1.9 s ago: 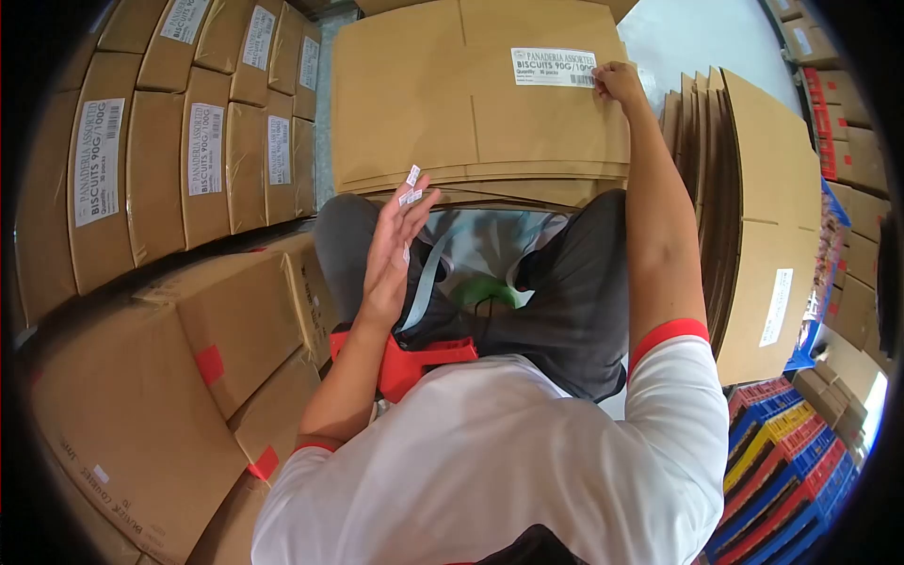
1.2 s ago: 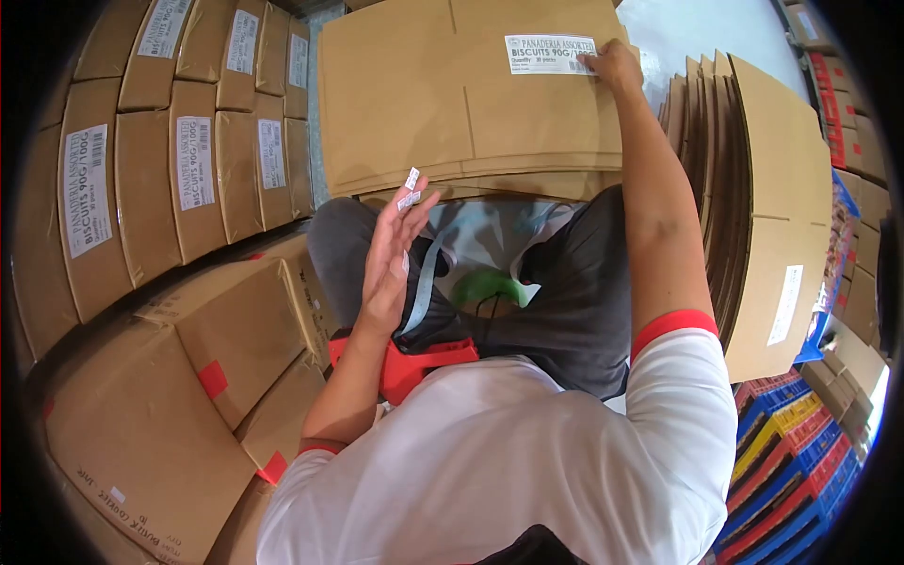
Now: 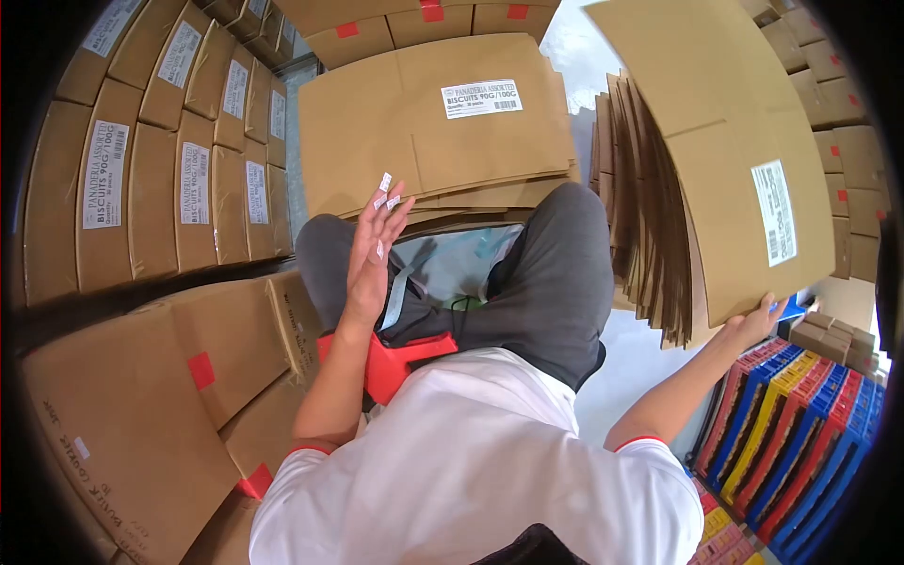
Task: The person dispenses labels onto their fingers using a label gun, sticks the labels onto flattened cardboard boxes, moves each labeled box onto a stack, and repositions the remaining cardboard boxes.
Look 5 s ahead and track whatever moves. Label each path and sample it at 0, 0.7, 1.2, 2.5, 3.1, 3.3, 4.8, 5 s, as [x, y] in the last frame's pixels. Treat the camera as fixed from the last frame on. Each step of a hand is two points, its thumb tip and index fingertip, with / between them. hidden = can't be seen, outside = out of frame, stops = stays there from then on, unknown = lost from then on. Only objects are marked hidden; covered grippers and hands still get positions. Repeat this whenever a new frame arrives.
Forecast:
flattened cardboard box: [727, 148] [708, 172] [708, 172] [708, 172] [708, 172] [708, 172] hidden hidden
flattened cardboard box: [428, 120] [428, 120] [428, 120] [428, 120] [419, 123] [423, 115] [712, 174] [712, 174]
small white sticker: [394, 202] [380, 210] [397, 210] [507, 98] hidden hidden hidden hidden
small white sticker: [386, 181] [357, 185] [382, 188] [393, 173] [390, 175] [384, 176] [384, 207] [386, 205]
small white sticker: [379, 201] [355, 207] hidden hidden hidden hidden [368, 217] [367, 216]
small white sticker: hidden [346, 262] hidden hidden hidden hidden [343, 242] [343, 241]
left hand: [378, 240]/[387, 186] [342, 256]/[361, 190] [380, 267]/[382, 188] [395, 230]/[389, 180] [391, 237]/[387, 183] [387, 238]/[380, 183] [338, 237]/[384, 209] [337, 237]/[384, 207]
right hand: [770, 291]/[784, 289] [429, 198]/[426, 192] [405, 202]/[406, 200] [502, 99]/[514, 103] [533, 106]/[549, 109] [535, 90]/[540, 94] [408, 198]/[406, 184] [395, 199]/[395, 188]

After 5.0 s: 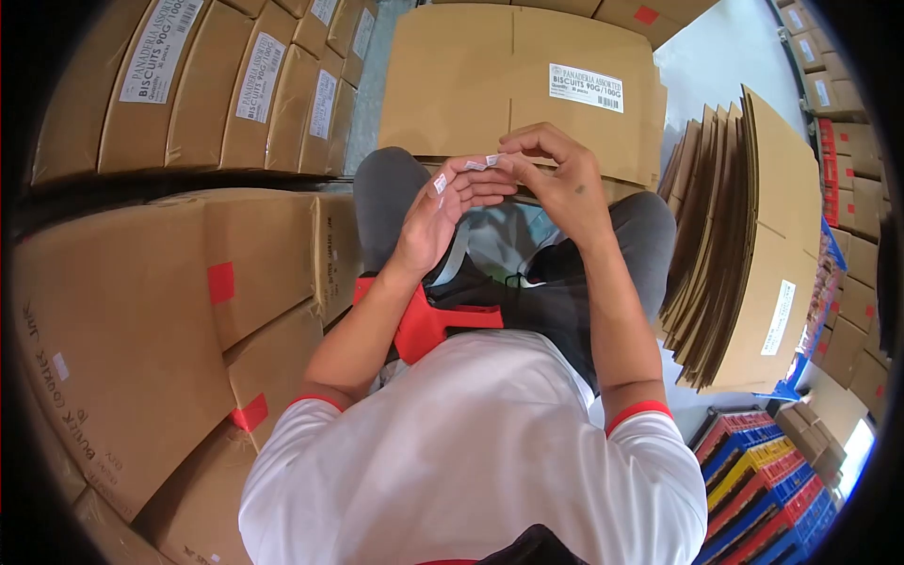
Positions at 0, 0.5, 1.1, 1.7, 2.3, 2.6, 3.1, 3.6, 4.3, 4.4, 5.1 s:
flattened cardboard box: [520, 88] [520, 88] [520, 88] [520, 88] [512, 87] [478, 72] [723, 150] [772, 253] stops
small white sticker: [493, 160] [628, 92] [613, 97] [615, 102] hidden hidden hidden hidden hidden hidden hidden
small white sticker: [475, 165] [484, 150] [502, 148] [501, 146] [496, 151] [494, 150] [489, 150] [483, 149] [492, 166] [500, 168] [623, 91]
small white sticker: [439, 184] [464, 178] [485, 180] [483, 178] hidden hidden hidden [434, 178] [464, 212] [481, 218] hidden
left hand: [438, 177]/[492, 162] [464, 165]/[491, 141] [491, 165]/[504, 143] [492, 164]/[503, 142] [486, 171]/[501, 143] [494, 182]/[507, 148] [488, 190]/[507, 152] [441, 186]/[490, 135] [462, 205]/[493, 142] [483, 211]/[500, 143] [504, 178]/[496, 131]
right hand: [508, 157]/[509, 146] [627, 86]/[627, 92] [608, 93]/[611, 101] [617, 100]/[633, 103] [615, 107]/[624, 117] [576, 76]/[577, 71] [809, 309]/[832, 300] [770, 373]/[787, 381] [504, 162]/[502, 157] [510, 164]/[512, 163] [619, 86]/[621, 94]

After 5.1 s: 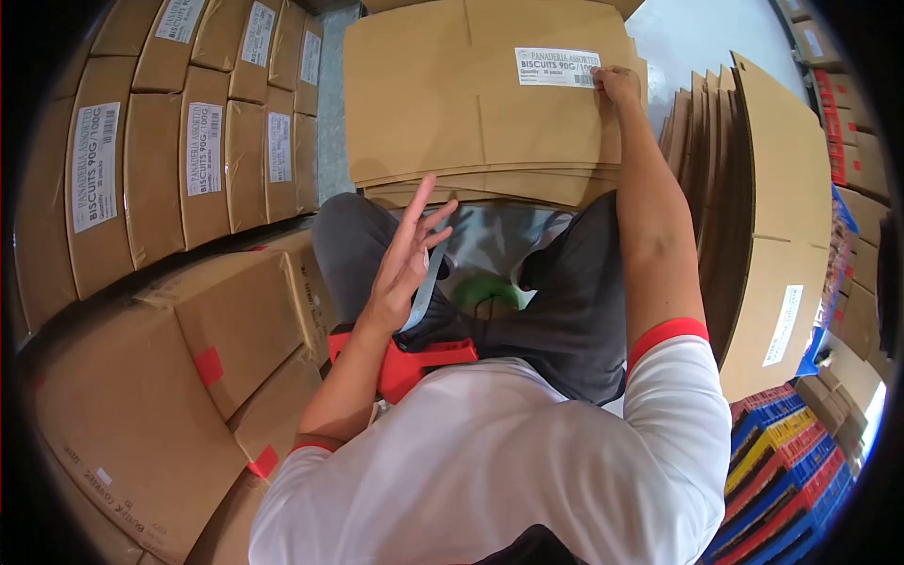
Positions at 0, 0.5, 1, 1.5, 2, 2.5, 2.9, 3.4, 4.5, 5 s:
flattened cardboard box: [483, 89] [483, 89] [486, 90] [484, 88] [427, 81] [626, 129] [790, 274] [803, 299] [795, 275] [785, 273]
left hand: [425, 254]/[426, 178] [439, 250]/[444, 180] [429, 253]/[435, 183] [439, 261]/[443, 191] [443, 275]/[444, 201] [442, 294]/[454, 211] [472, 305]/[483, 219] [466, 293]/[470, 214] [474, 312]/[485, 226] [463, 312]/[473, 229]
right hand: [589, 67]/[593, 76] [587, 71]/[594, 76] [611, 84]/[632, 86] [612, 94]/[636, 98] [549, 79]/[560, 70] [764, 219]/[776, 192] [775, 406]/[789, 400] [735, 208]/[784, 207] [773, 381]/[770, 397] [770, 403]/[777, 406]

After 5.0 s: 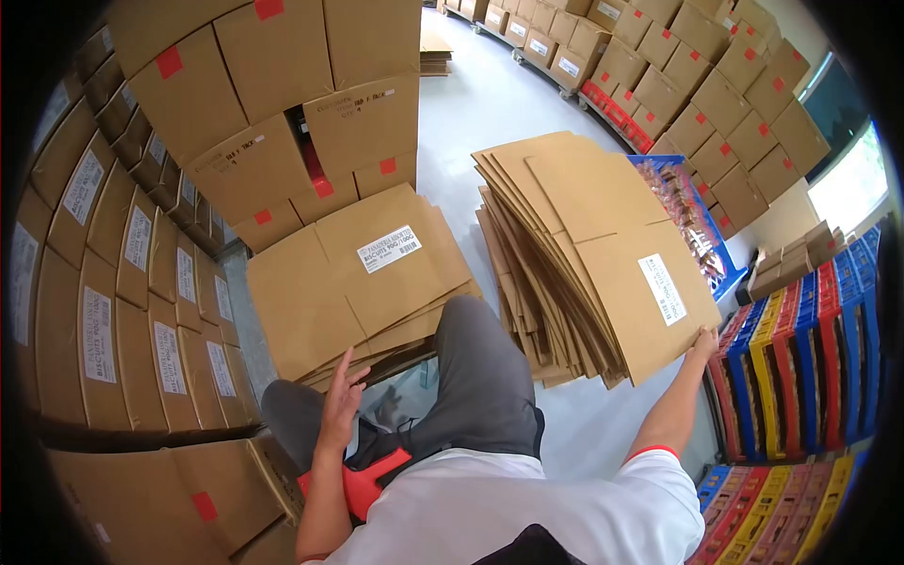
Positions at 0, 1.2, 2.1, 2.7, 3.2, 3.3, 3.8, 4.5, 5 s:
flattened cardboard box: [621, 247] [599, 233] [599, 233] [599, 233] [599, 233] [599, 233] [599, 233] [599, 233] hidden
flattened cardboard box: [356, 275] [356, 275] [356, 275] [356, 275] [356, 275] [347, 286] [347, 286] [350, 264] [606, 206]
small white sticker: hidden [284, 395] [402, 239] [412, 237] hidden hidden hidden hidden hidden
left hand: [356, 387]/[350, 350] [273, 400]/[302, 344] [310, 361]/[319, 347] [321, 358]/[325, 346] [323, 356]/[329, 345] [322, 357]/[328, 345] [322, 361]/[328, 348] [324, 369]/[332, 354] [339, 371]/[347, 351]
right hand: [701, 323]/[712, 318] [296, 396]/[291, 394] [401, 237]/[400, 240] [408, 239]/[411, 242] [406, 244]/[418, 240] [411, 242]/[427, 236] [429, 249]/[447, 240] [442, 234]/[438, 224] [689, 296]/[706, 280]

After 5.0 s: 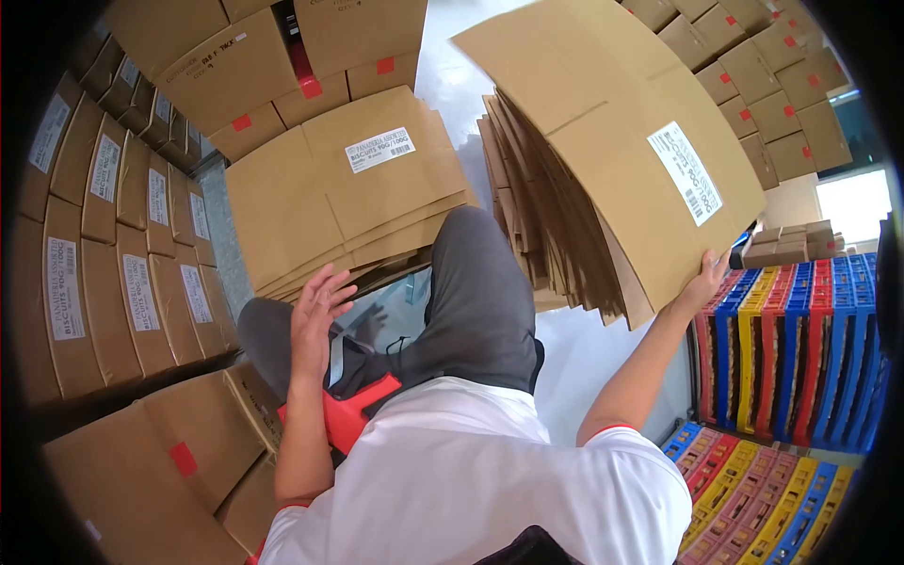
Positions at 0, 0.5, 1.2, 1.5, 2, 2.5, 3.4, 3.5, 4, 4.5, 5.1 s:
flattened cardboard box: [629, 134] [608, 152] [608, 152] [608, 152] [608, 152] [608, 152] [608, 152] [608, 152] hidden hidden hidden
flattened cardboard box: [339, 184] [339, 184] [339, 184] [339, 184] [339, 184] [339, 184] [333, 171] [339, 166] [624, 134] [606, 167] [502, 225]
small white sticker: hidden [296, 319] [295, 306] [397, 147] [407, 140] [400, 145] hidden hidden hidden hidden hidden
left hand: [320, 290]/[330, 266] [284, 318]/[300, 260] [277, 306]/[295, 263] [284, 285]/[303, 269] [298, 271]/[314, 263] [309, 270]/[321, 260] [303, 282]/[316, 267] [305, 284]/[318, 269] [315, 291]/[328, 274] [310, 292]/[320, 276] [200, 352]/[207, 322]
right hand: [708, 248]/[725, 236] [559, 202]/[555, 185] [304, 299]/[304, 297] [397, 143]/[397, 146] [402, 140]/[405, 144] [397, 146]/[408, 146] [441, 133]/[444, 126] [457, 131]/[459, 117] [718, 248]/[734, 238] [690, 240]/[702, 231] [372, 407]/[339, 391]

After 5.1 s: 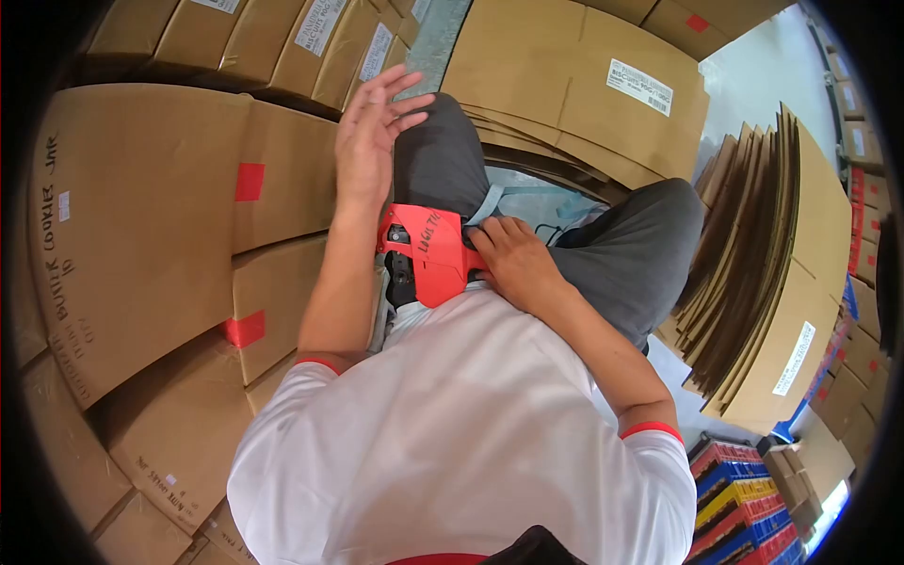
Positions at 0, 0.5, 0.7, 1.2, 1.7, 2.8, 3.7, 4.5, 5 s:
red label gun: [432, 254] [591, 215] [606, 221] [570, 214] [583, 200] [585, 211] [540, 236] [588, 185] [563, 205]
left hand: [377, 87]/[405, 70] [331, 83]/[403, 58] [350, 67]/[441, 45] [369, 69]/[463, 52] [402, 81]/[480, 67] [350, 98]/[470, 72] [442, 126]/[544, 69] [423, 138]/[525, 64] [364, 120]/[464, 32]
right hand: [484, 275]/[471, 236] [569, 239]/[546, 213] [568, 239]/[562, 204] [526, 234]/[547, 219] [531, 229]/[549, 212] [525, 251]/[542, 211] [491, 284]/[511, 241] [533, 223]/[541, 209] [512, 243]/[529, 226]

